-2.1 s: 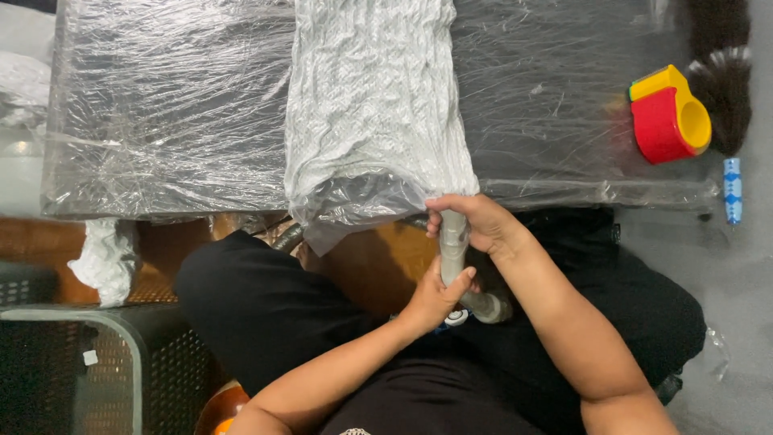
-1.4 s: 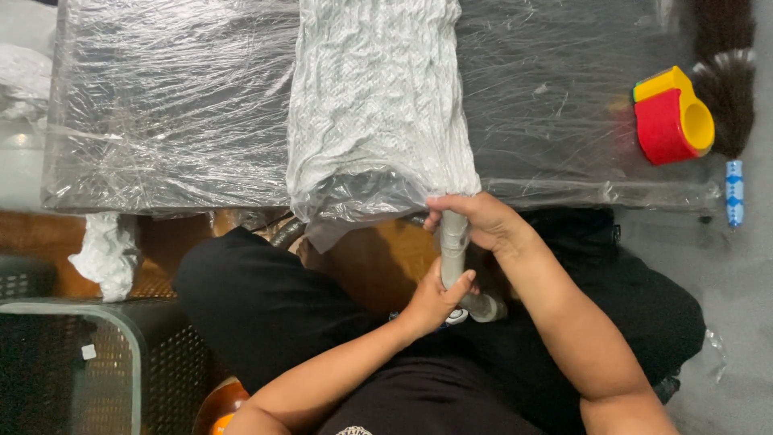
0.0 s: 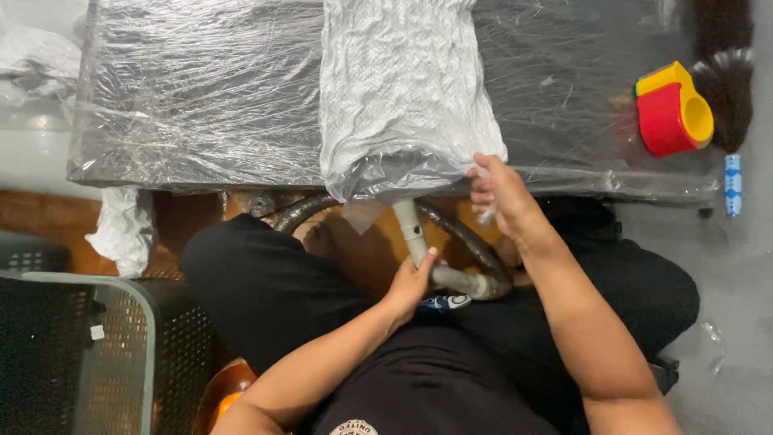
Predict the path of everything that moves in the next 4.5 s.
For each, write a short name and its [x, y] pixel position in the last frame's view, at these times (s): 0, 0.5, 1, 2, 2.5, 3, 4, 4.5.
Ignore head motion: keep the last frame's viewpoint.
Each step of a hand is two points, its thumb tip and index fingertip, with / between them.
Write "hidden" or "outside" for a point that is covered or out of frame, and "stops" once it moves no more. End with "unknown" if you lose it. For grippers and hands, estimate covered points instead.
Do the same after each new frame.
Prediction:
white pillow in clear plastic bag: [405, 75] [404, 73] [404, 67] [399, 95] [386, 103] [374, 111] [354, 50] [360, 71]
vacuum hose with grey nozzle: [423, 256] [439, 219] [519, 203] stops
left hand: [433, 248]/[438, 261] [395, 198]/[408, 210] [403, 174]/[418, 173] [367, 259]/[392, 258] [207, 407]/outside outside outside outside
right hand: [478, 154]/[475, 173] [488, 172]/[490, 175] [491, 177]/[502, 166] [490, 184]/[506, 185] unknown

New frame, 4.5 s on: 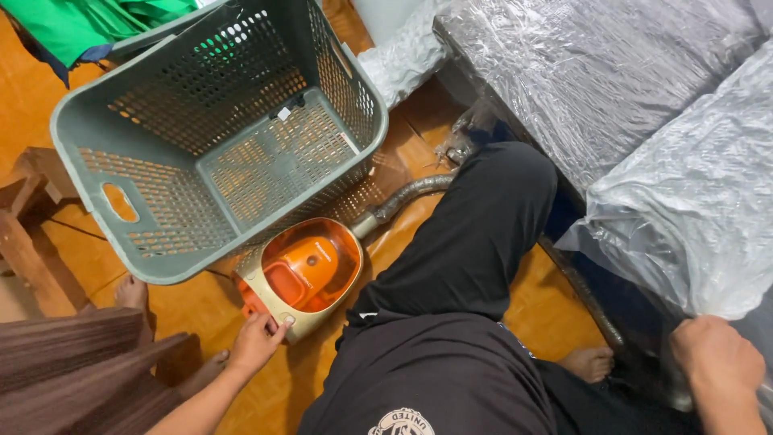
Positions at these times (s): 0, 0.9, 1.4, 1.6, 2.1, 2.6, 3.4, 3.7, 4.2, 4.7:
white pillow in clear plastic bag: [707, 181] outside outside outside outside outside outside outside outside outside
left hand: [286, 324]/[272, 337] [727, 146]/[674, 149] outside/[697, 141] outside/[709, 136] outside outside/[704, 231] [672, 291]/[663, 287] [661, 306]/[656, 302] [650, 295]/[643, 296] [646, 291]/[641, 305]
right hand: [694, 333]/[700, 346] [732, 357]/[732, 363] [709, 349]/[755, 345] [713, 349]/[761, 345] [678, 312]/[672, 319] [674, 287]/[645, 297] [657, 302]/[652, 315] [633, 309]/[660, 306] [610, 325]/[649, 308] [654, 291]/[638, 296]

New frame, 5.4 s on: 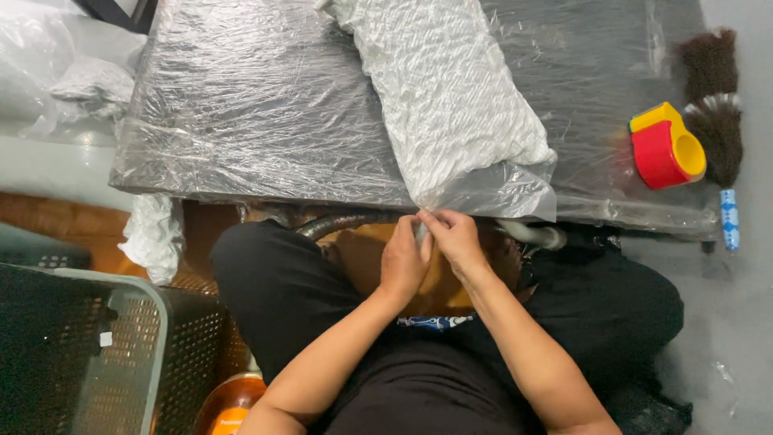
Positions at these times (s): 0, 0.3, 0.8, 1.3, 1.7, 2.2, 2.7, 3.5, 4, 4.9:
white pillow in clear plastic bag: [449, 94] [445, 95] [459, 85] [457, 73] [459, 84] [457, 100] [458, 113] [466, 122] [468, 119] [460, 114]
left hand: [431, 237]/[420, 226] [423, 228]/[426, 228] [423, 210]/[423, 224] [417, 213]/[420, 224] [407, 215]/[411, 219] [405, 214]/[408, 218] [404, 209]/[406, 212] stops
right hand: [419, 215]/[422, 219] [419, 214]/[421, 217] [421, 205]/[417, 220] [602, 262]/[593, 247] [645, 322]/[641, 313] outside outside outside outside [672, 393]/[684, 402]

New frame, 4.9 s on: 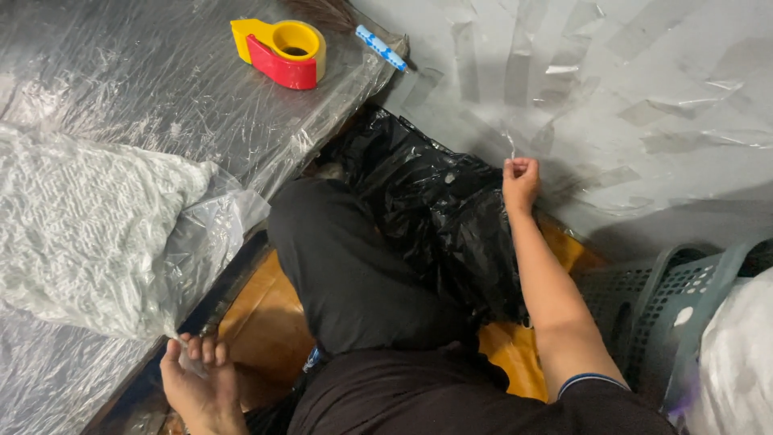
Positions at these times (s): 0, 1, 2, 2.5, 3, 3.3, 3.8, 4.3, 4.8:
white pillow in clear plastic bag: [91, 236] [32, 292] [35, 292] [42, 292] [41, 297] [39, 301] [39, 297] [39, 296] [45, 291]
strip of clear tape: [511, 147] [272, 260] [177, 348] [182, 340] [202, 328] [199, 339] [145, 379] [123, 387] [126, 392]
left hand: [171, 343]/[180, 341] [161, 366]/[170, 362] [162, 358]/[184, 357] [167, 355]/[184, 358] [161, 359]/[176, 359] [163, 363]/[180, 351] [164, 359]/[179, 357] [181, 358]/[178, 349] [180, 354]/[193, 347]
right hand: [508, 163]/[518, 160] [260, 283]/[259, 275] [164, 374]/[159, 360] [185, 320]/[188, 317] [209, 323]/[207, 328] [194, 325]/[191, 347] [232, 367]/[236, 367] [117, 401]/[121, 390] [106, 388]/[109, 384]

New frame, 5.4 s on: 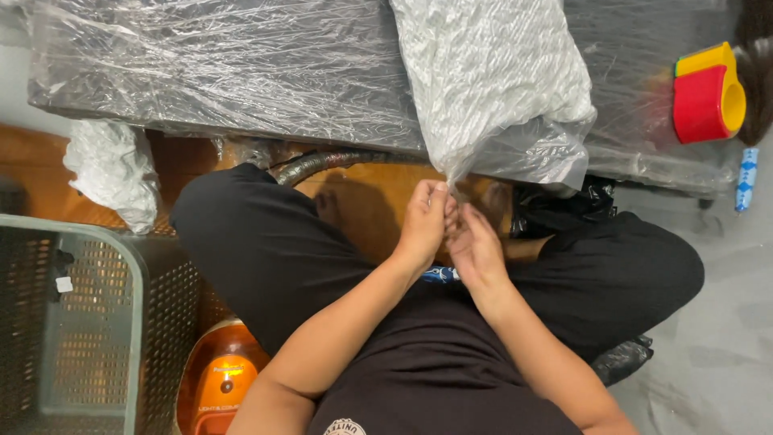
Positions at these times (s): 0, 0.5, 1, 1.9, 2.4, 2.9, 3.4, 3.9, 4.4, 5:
strip of clear tape: [459, 197] [413, 180] [429, 178] [467, 198] [455, 195] [468, 203] [473, 205] [486, 199] [503, 212] [469, 202]
left hand: [439, 184]/[450, 191] [436, 183]/[442, 189] [440, 190]/[451, 192] [437, 190]/[440, 190] [438, 192]/[440, 194] [439, 192]/[442, 193] [440, 189]/[448, 196] [450, 196]/[449, 197] [447, 194]/[446, 197] [443, 192]/[445, 196]
right hand: [469, 203]/[467, 211] [409, 180]/[399, 181] [463, 211]/[476, 216] [481, 206]/[477, 205] [453, 201]/[450, 201] [482, 213]/[477, 211] [494, 215]/[486, 216] [510, 201]/[512, 201] [511, 214]/[521, 211] [475, 224]/[480, 191]

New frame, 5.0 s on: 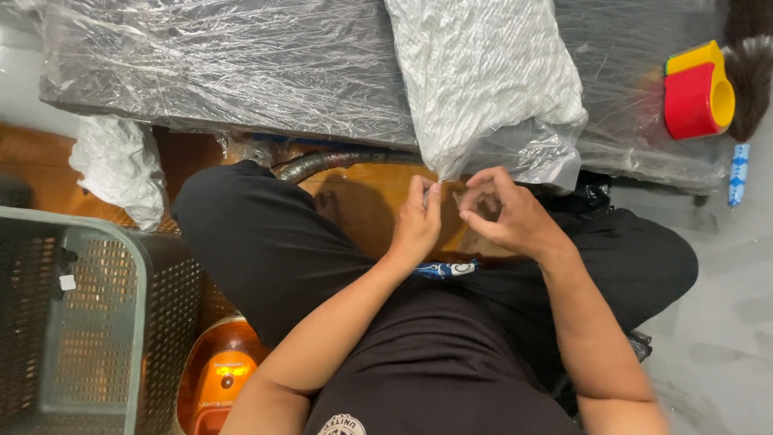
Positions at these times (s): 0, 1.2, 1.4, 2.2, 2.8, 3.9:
strip of clear tape: [461, 197] [441, 191] [440, 192] [442, 191] [447, 187] [421, 184]
left hand: [436, 187]/[438, 191] [432, 178]/[431, 198] [434, 177]/[433, 192] [431, 184]/[431, 180] [444, 193]/[441, 194] [420, 183]/[432, 196]
right hand: [467, 218]/[472, 186] [450, 189]/[464, 180] [452, 190]/[460, 183] [452, 190]/[454, 179] [453, 191]/[455, 179] [419, 183]/[415, 184]

